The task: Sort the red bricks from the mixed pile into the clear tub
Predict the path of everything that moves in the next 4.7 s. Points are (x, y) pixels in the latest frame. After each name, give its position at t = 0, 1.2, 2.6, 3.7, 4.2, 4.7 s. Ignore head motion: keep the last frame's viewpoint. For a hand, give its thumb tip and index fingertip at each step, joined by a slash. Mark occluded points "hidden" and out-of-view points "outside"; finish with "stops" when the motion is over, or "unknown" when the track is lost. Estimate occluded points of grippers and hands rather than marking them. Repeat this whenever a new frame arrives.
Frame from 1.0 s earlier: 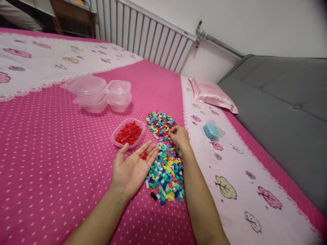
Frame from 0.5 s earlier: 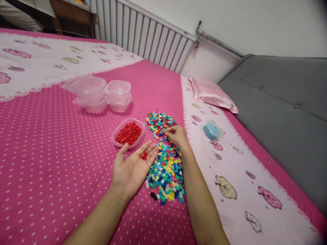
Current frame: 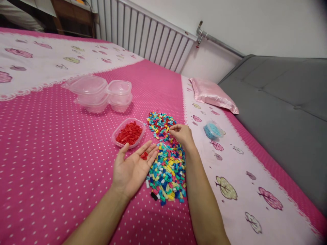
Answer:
right hand: (169, 131)/(169, 130) (171, 132)/(166, 128) (167, 134)/(166, 134) (167, 127)/(164, 127) (168, 132)/(164, 128) (164, 134)/(162, 131)

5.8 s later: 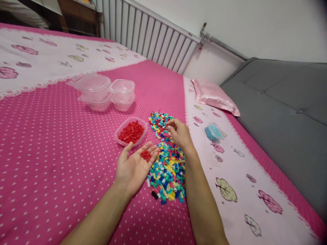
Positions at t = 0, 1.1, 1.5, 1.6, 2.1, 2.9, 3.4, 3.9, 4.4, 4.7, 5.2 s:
right hand: (169, 126)/(166, 125) (170, 127)/(163, 127) (160, 134)/(159, 129) (159, 135)/(159, 130) (162, 135)/(160, 130) (166, 135)/(162, 132) (168, 125)/(164, 124) (161, 132)/(155, 131) (169, 128)/(164, 125) (163, 133)/(159, 130) (164, 135)/(161, 130)

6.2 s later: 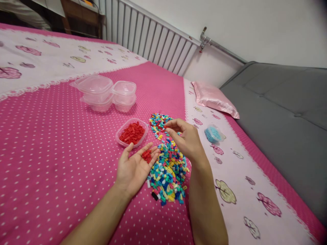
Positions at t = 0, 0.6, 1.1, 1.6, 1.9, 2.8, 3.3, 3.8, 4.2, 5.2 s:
right hand: (168, 129)/(165, 127) (163, 133)/(160, 132) (168, 132)/(165, 128) (165, 135)/(162, 133) (165, 134)/(162, 132) (166, 129)/(165, 129) (170, 127)/(166, 126) (163, 133)/(158, 131) (165, 129)/(161, 127) (160, 137)/(155, 136)

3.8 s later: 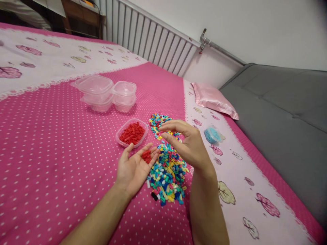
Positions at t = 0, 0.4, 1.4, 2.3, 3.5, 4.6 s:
left hand: (138, 145)/(150, 142) (136, 144)/(151, 144) (136, 145)/(151, 144) (136, 145)/(151, 144) (137, 145)/(152, 142) (145, 154)/(153, 147)
right hand: (164, 134)/(159, 131) (165, 130)/(161, 128) (160, 138)/(155, 137) (165, 131)/(162, 130) (157, 163)/(152, 164) (176, 156)/(174, 148)

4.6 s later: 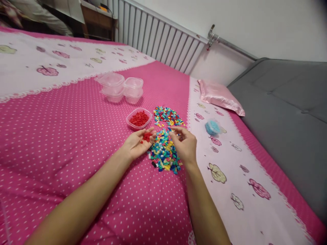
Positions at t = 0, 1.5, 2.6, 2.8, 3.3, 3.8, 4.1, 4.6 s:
left hand: (147, 132)/(153, 127) (147, 128)/(143, 120) (144, 130)/(141, 121) (142, 133)/(139, 118) (162, 139)/(159, 127) (168, 160)/(163, 136) (164, 175)/(166, 138) (165, 168)/(164, 135)
right hand: (170, 132)/(170, 128) (175, 133)/(173, 133) (175, 133)/(173, 133) (175, 133)/(173, 133) (187, 131)/(187, 129) (179, 125)/(176, 124) (175, 125)/(170, 124) (173, 124)/(164, 127)

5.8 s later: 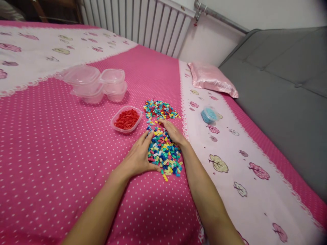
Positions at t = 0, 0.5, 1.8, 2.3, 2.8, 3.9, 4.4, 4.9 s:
right hand: (165, 121)/(157, 120) (153, 121)/(144, 120) (177, 113)/(176, 110) (171, 120)/(170, 114) (169, 121)/(172, 120) (168, 123)/(168, 113) (169, 122)/(171, 118) (168, 122)/(170, 119)

